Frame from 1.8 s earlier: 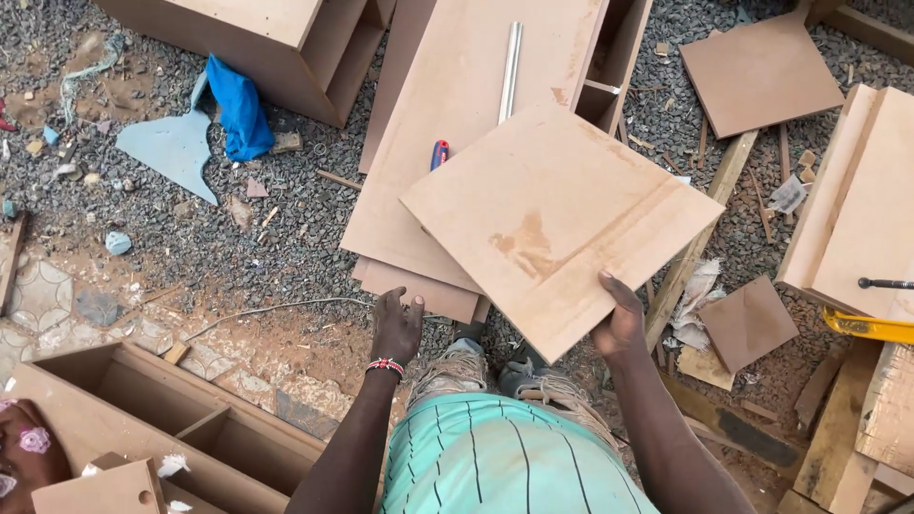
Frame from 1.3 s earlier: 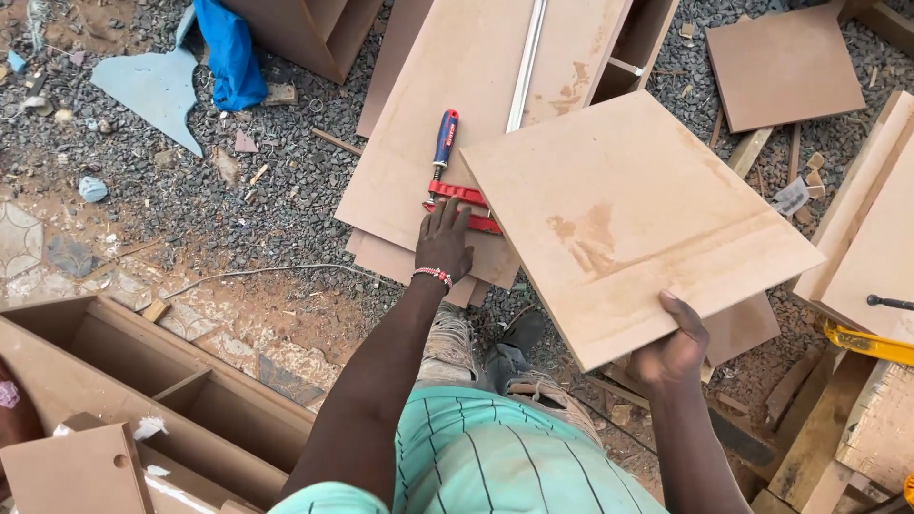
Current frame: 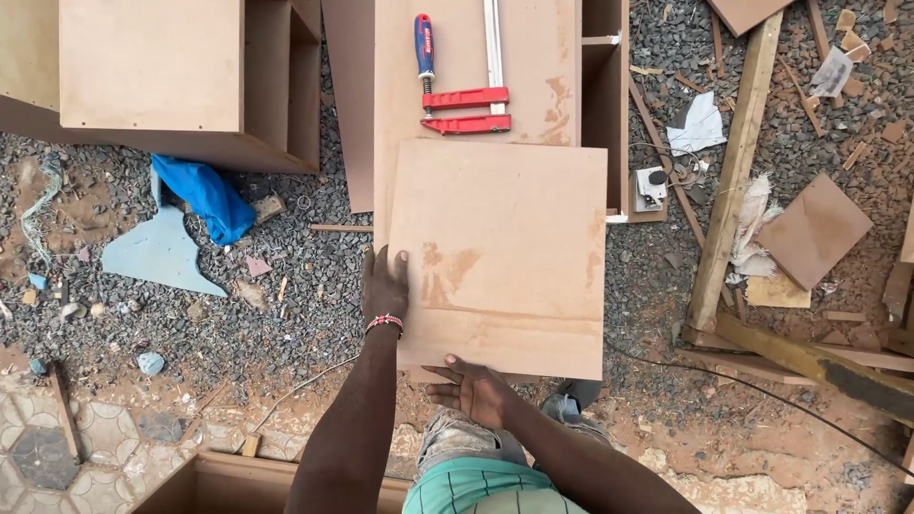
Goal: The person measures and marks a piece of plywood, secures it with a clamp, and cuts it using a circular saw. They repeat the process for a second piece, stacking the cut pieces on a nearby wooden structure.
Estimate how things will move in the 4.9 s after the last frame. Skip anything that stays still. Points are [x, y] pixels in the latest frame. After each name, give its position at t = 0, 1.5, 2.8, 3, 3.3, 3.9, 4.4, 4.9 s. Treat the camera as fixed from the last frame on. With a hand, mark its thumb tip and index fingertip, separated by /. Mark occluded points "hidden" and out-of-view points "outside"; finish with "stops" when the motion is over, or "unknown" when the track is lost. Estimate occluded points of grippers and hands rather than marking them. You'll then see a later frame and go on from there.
square stained plywood panel: [497, 257] [485, 259] [428, 243] [408, 236] [402, 223] stops
left hand: [401, 251]/[385, 247] [396, 267]/[383, 255] [409, 291]/[364, 307] [463, 322]/[417, 346] [704, 291]/[674, 273] outside outside outside
right hand: [448, 359]/[444, 363] [563, 293]/[577, 286] [639, 363]/[625, 352] [835, 356]/[811, 332] outside outside outside outside

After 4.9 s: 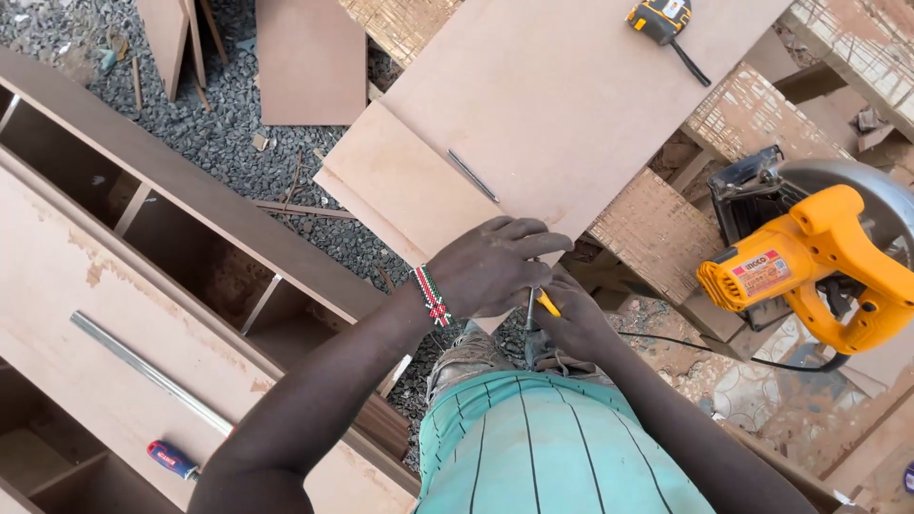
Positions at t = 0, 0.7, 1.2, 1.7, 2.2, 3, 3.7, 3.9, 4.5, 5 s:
yellow C-clamp: [546, 300] [607, 280] [619, 91] [615, 34] stops
silver marking pen: [473, 176] [470, 177] [487, 185] [472, 167] [463, 212] [478, 187] [510, 148] [547, 103] outside [471, 191]
yellow and black tape measure: [660, 16] [660, 16] [660, 16] [660, 16] [660, 16] [660, 16] [660, 16] [660, 16] outside [490, 221]
long plywood board: [557, 93] [557, 93] [557, 93] [557, 93] [557, 93] [528, 113] [504, 183] [500, 171] [504, 161] [470, 155]
narrow plywood strip: [414, 186] [414, 186] [414, 186] [414, 186] [427, 209] [445, 174] [480, 140] [517, 98] [556, 73] [556, 73]
left hand: [529, 293]/[547, 283] [481, 193]/[488, 177] [491, 174]/[487, 162] [379, 216]/[341, 222] [418, 234]/[441, 242] [327, 318]/[369, 323] [311, 409]/[288, 371] [281, 379]/[299, 377] [313, 401]/[304, 406] [430, 305]/[437, 299]
right hand: [532, 305]/[527, 304] [597, 287]/[604, 323] [590, 113]/[602, 84] [479, 190]/[493, 180] [450, 256]/[479, 184] [465, 237]/[496, 155] [489, 198]/[524, 119] [523, 155]/[562, 76] [644, 20]/outside [505, 255]/[487, 201]

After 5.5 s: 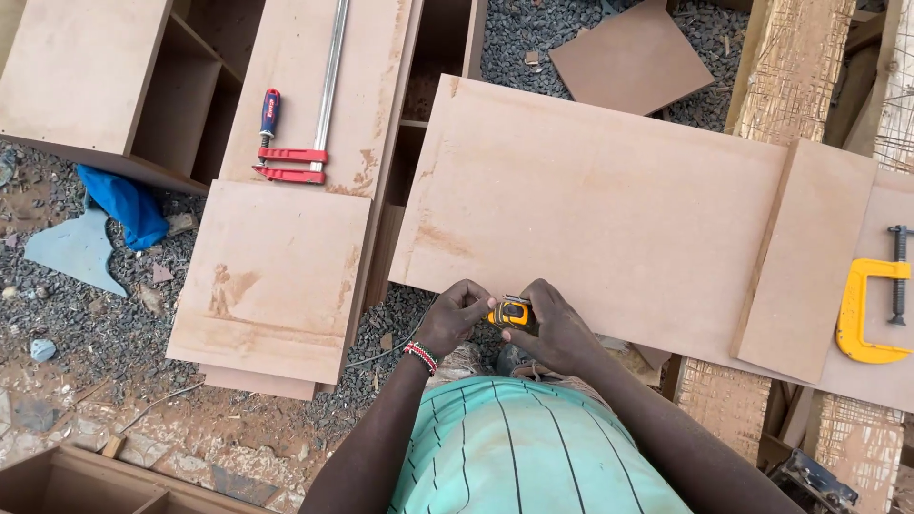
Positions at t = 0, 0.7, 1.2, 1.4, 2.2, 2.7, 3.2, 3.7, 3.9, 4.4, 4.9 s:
silver marking pen: [634, 281] [578, 327] [691, 340] [703, 342] [712, 339] [698, 312] [680, 325] stops
yellow and black tape measure: [514, 313] [430, 270] [704, 302] [806, 321] [829, 361] [739, 339] hidden hidden hidden hidden hidden
left hand: [493, 300]/[488, 303] [393, 258]/[396, 267] [442, 272]/[420, 256] [607, 344]/[608, 319] [683, 418]/[692, 349] [680, 423]/[692, 355] stops
right hand: [503, 334]/[522, 308] [592, 331]/[599, 303] [692, 370]/[690, 341] [698, 370]/[702, 341] [719, 372]/[717, 341] [673, 317]/[665, 324] [655, 331]/[653, 323] stops

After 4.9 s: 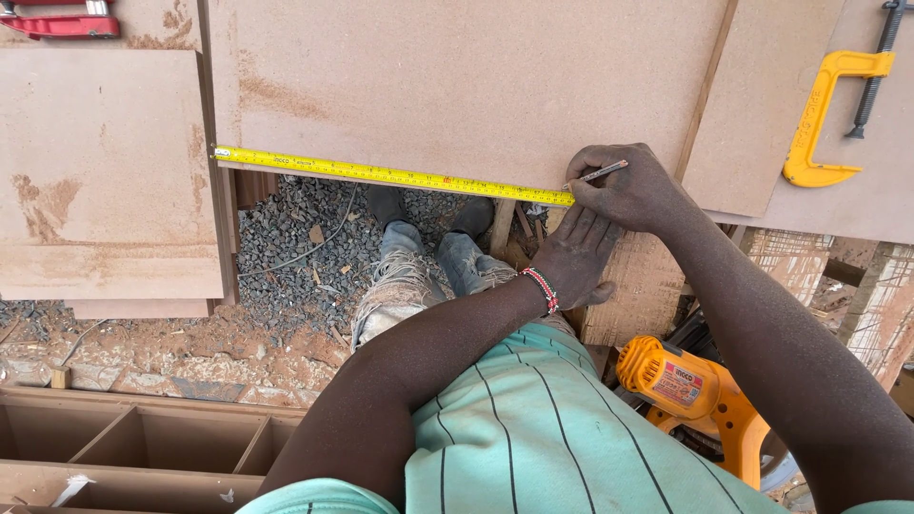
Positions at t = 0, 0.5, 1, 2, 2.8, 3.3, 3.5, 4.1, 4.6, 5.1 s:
silver marking pen: [600, 173] [597, 175] [667, 187] outside outside outside outside outside outside outside
yellow and black tape measure: hidden hidden [652, 194] outside outside outside outside stops
left hand: [610, 283]/[622, 217] [609, 286]/[621, 216] [602, 280]/[620, 202] outside outside [720, 20]/outside [715, 25]/outside [714, 18]/outside stops
right hand: [571, 183]/[567, 178] [571, 181]/[564, 178] [632, 190]/[626, 164] outside outside outside outside outside outside outside

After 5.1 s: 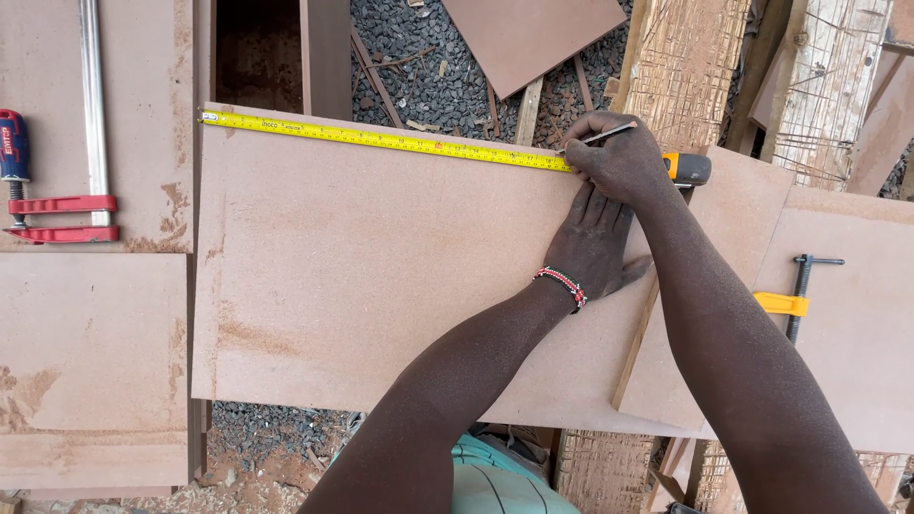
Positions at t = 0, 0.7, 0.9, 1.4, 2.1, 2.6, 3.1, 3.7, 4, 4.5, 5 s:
silver marking pen: [604, 134] [694, 143] [691, 182] [836, 272] [712, 341] [728, 324] [642, 322] [607, 317] stops
yellow and black tape measure: [684, 168] [654, 173] [670, 176] [783, 252] [848, 372] stops
narrow plywood strip: [714, 264] [714, 264] [714, 264] [714, 264] [702, 297] [665, 304] [591, 309] [588, 297] [586, 290] stops
left hand: [648, 260]/[633, 198] [659, 255]/[634, 178] [658, 255]/[639, 179] [613, 304]/[607, 242] [544, 360]/[532, 301] [478, 332]/[450, 269] [532, 365]/[561, 266] [530, 365]/[566, 266] [527, 363]/[564, 265] stops
right hand: [572, 145]/[561, 142] [655, 114]/[639, 118] [650, 173]/[665, 164] [786, 230]/[791, 237] [651, 301]/[717, 289] [614, 300]/[701, 285] [536, 310]/[621, 290] [531, 298]/[631, 280] [529, 296]/[627, 280] stops

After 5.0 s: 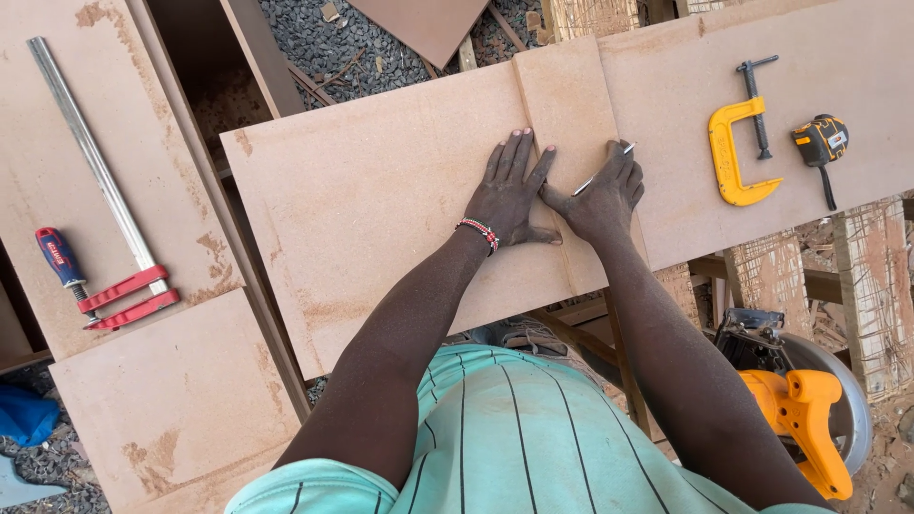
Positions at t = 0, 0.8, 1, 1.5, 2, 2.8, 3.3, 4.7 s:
yellow C-clamp: [741, 143] [741, 143] [741, 143] [741, 143] [740, 133] [865, 194] [718, 328] [651, 304]
silver marking pen: [603, 170] [603, 171] [603, 171] [649, 144] [684, 153] stops
left hand: [553, 245]/[554, 149] [554, 245]/[552, 149] [553, 245]/[551, 149] [550, 244]/[551, 149] [557, 245]/[542, 143] [620, 194]/[595, 142] [727, 308]/[726, 250] [619, 252]/[622, 190]
right hand: [536, 187]/[608, 143] [536, 191]/[606, 144] [535, 189]/[606, 145] [594, 149]/[625, 144] [702, 170]/[726, 143] [832, 219]/[807, 208] [674, 305]/[665, 301] [626, 294]/[616, 289]

